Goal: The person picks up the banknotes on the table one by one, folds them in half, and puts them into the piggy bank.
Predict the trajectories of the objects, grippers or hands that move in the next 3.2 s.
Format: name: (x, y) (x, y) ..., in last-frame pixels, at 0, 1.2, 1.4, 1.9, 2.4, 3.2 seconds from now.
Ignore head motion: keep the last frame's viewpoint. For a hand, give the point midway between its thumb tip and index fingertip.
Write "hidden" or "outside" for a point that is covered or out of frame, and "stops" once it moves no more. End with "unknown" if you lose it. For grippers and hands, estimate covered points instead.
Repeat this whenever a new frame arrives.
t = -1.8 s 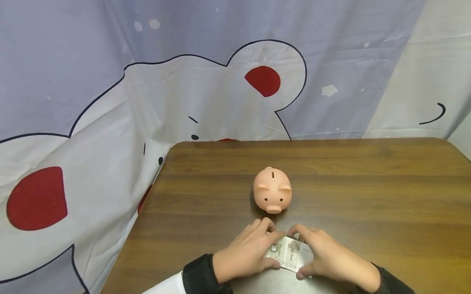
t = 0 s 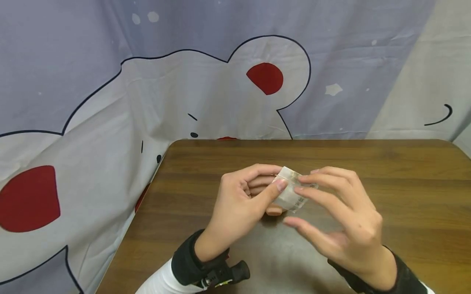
pale green banknote: (290, 189) (299, 192) (300, 189) (292, 190) (298, 194) (299, 197)
left hand: (284, 179) (286, 188) (285, 187) (289, 190) (292, 189) (292, 192)
right hand: (292, 197) (316, 187) (317, 183) (299, 186) (304, 195) (307, 197)

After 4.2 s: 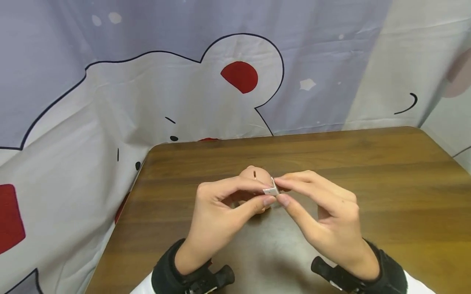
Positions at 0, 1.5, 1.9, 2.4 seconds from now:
pale green banknote: (272, 191) (267, 194) (267, 193) (267, 157)
left hand: (269, 195) (262, 193) (261, 191) (250, 173)
right hand: (276, 188) (268, 200) (262, 194) (261, 155)

